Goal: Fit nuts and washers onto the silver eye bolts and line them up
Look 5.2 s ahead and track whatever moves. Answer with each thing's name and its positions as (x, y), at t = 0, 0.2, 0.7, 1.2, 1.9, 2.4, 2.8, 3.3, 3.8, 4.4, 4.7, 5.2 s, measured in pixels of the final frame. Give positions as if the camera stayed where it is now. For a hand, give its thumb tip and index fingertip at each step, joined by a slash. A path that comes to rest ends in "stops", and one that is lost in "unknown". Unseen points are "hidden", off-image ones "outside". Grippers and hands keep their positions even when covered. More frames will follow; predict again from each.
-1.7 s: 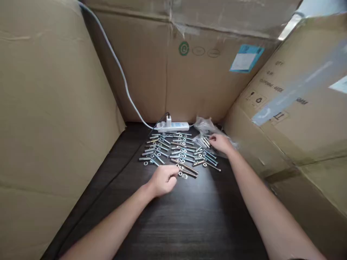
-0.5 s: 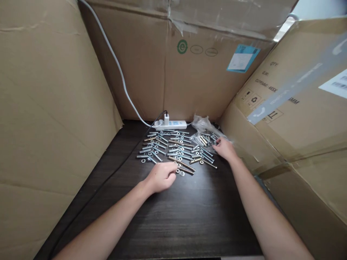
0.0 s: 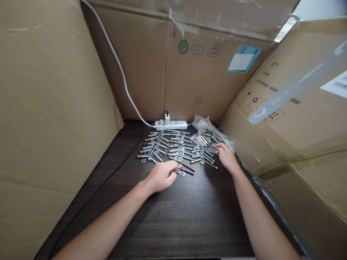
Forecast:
silver bolt: (216, 147) (194, 160) (186, 170) (187, 173) (187, 172) (187, 174) (188, 173) (188, 175) (189, 173) stops
left hand: (173, 172)/(173, 177) (179, 169)/(182, 165) (181, 171)/(185, 167) (181, 169)/(179, 175) (182, 173)/(183, 171) (182, 170)/(178, 179) (180, 175)/(183, 172) (181, 171)/(180, 177) (180, 171)/(186, 171) (180, 170)/(182, 175) (180, 170)/(179, 177) (181, 172)/(187, 172)
right hand: (218, 148)/(213, 147) (195, 159)/(192, 158) (186, 169)/(182, 172) (183, 175)/(180, 174) (184, 173)/(182, 172) (181, 177)/(180, 174) (183, 176)/(182, 173) (182, 179)/(180, 176) (184, 176)/(183, 174) (183, 178)/(183, 175) (185, 173)/(185, 171) (185, 175)/(183, 172)

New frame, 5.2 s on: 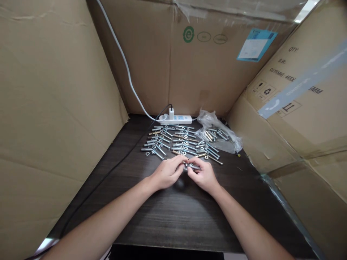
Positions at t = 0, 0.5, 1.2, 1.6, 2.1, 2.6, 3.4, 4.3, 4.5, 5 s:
left hand: (183, 165)/(189, 165) (184, 165)/(188, 166) (183, 165)/(189, 165) (183, 165)/(186, 166) (184, 164)/(184, 167) (186, 170)/(188, 167) (184, 170)/(186, 167) (185, 166)/(179, 175) (184, 165)/(183, 170) (184, 165)/(185, 169)

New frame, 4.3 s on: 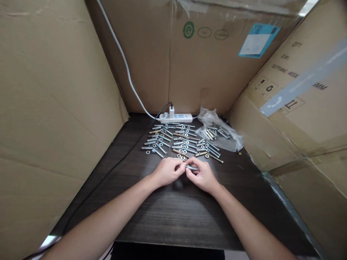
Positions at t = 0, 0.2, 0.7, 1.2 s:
left hand: (185, 165)/(180, 173) (184, 163)/(183, 169) (184, 164)/(185, 167) (186, 166)/(186, 166)

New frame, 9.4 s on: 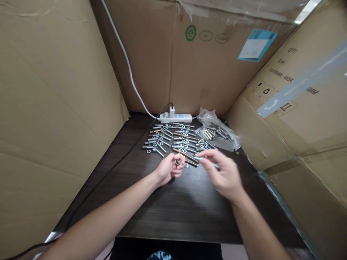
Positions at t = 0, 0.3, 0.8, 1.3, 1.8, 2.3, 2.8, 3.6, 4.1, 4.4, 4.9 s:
silver bolt: hidden (188, 167) (190, 167) (191, 165) (192, 164) (191, 164) (191, 168) (199, 165) (218, 160) (214, 161) (212, 159)
silver bolt sleeve: hidden hidden hidden hidden hidden hidden hidden (189, 164) (201, 167) (202, 158) (203, 157)
left hand: (180, 158)/(182, 163) (184, 158)/(183, 163) (186, 159)/(186, 164) (186, 159)/(185, 164) (184, 160)/(181, 165) (188, 160)/(182, 168) (192, 167)/(188, 170) (187, 162)/(182, 168) (199, 170)/(198, 169) (203, 159)/(201, 160) (200, 157)/(199, 157)

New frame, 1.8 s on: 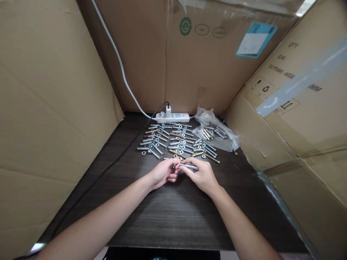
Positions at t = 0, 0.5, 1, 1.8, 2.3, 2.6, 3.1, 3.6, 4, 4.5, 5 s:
silver bolt: (189, 166) (187, 166) (188, 171) (195, 167) (216, 162) (212, 162) (210, 160) hidden hidden hidden hidden
silver bolt sleeve: hidden hidden hidden (186, 166) (198, 169) (200, 160) (201, 158) hidden hidden hidden (198, 158)
silver hex nut: (175, 166) hidden hidden hidden hidden hidden hidden hidden hidden hidden (201, 163)
left hand: (180, 162)/(177, 168) (184, 162)/(178, 171) (189, 170)/(184, 173) (183, 164)/(178, 171) (196, 172)/(195, 172) (200, 160)/(198, 161) (197, 159)/(197, 159) (211, 173)/(209, 172) (213, 175)/(215, 172) (209, 166)/(212, 165) (196, 172)/(200, 169)
right hand: (182, 168)/(181, 165) (187, 163)/(183, 165) (187, 166)/(183, 168) (195, 169)/(192, 169) (217, 166)/(212, 162) (214, 164)/(210, 160) (211, 162)/(207, 159) (218, 157)/(213, 156) (219, 157)/(214, 155) (221, 156)/(215, 155) (215, 164)/(209, 168)

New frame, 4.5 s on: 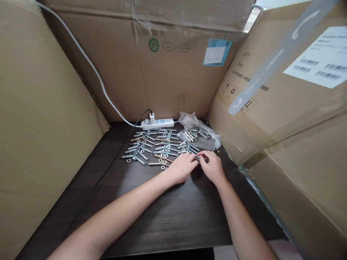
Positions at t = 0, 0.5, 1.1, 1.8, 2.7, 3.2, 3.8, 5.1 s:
silver bolt with sleeve and nut: hidden hidden hidden hidden (202, 134) (163, 161) (164, 166) (166, 169)
left hand: (192, 168)/(196, 166) (180, 175)/(184, 171) (152, 166)/(157, 167) (154, 171)/(158, 173) (156, 170)/(161, 170) (155, 162)/(158, 159) (159, 169)/(164, 162) (158, 168)/(162, 170)
right hand: (202, 157)/(197, 156) (198, 164)/(193, 169) (200, 151)/(196, 152) (197, 130)/(192, 128) (201, 136)/(200, 134) (168, 163)/(163, 160) (162, 169)/(160, 164) (162, 173)/(161, 168)

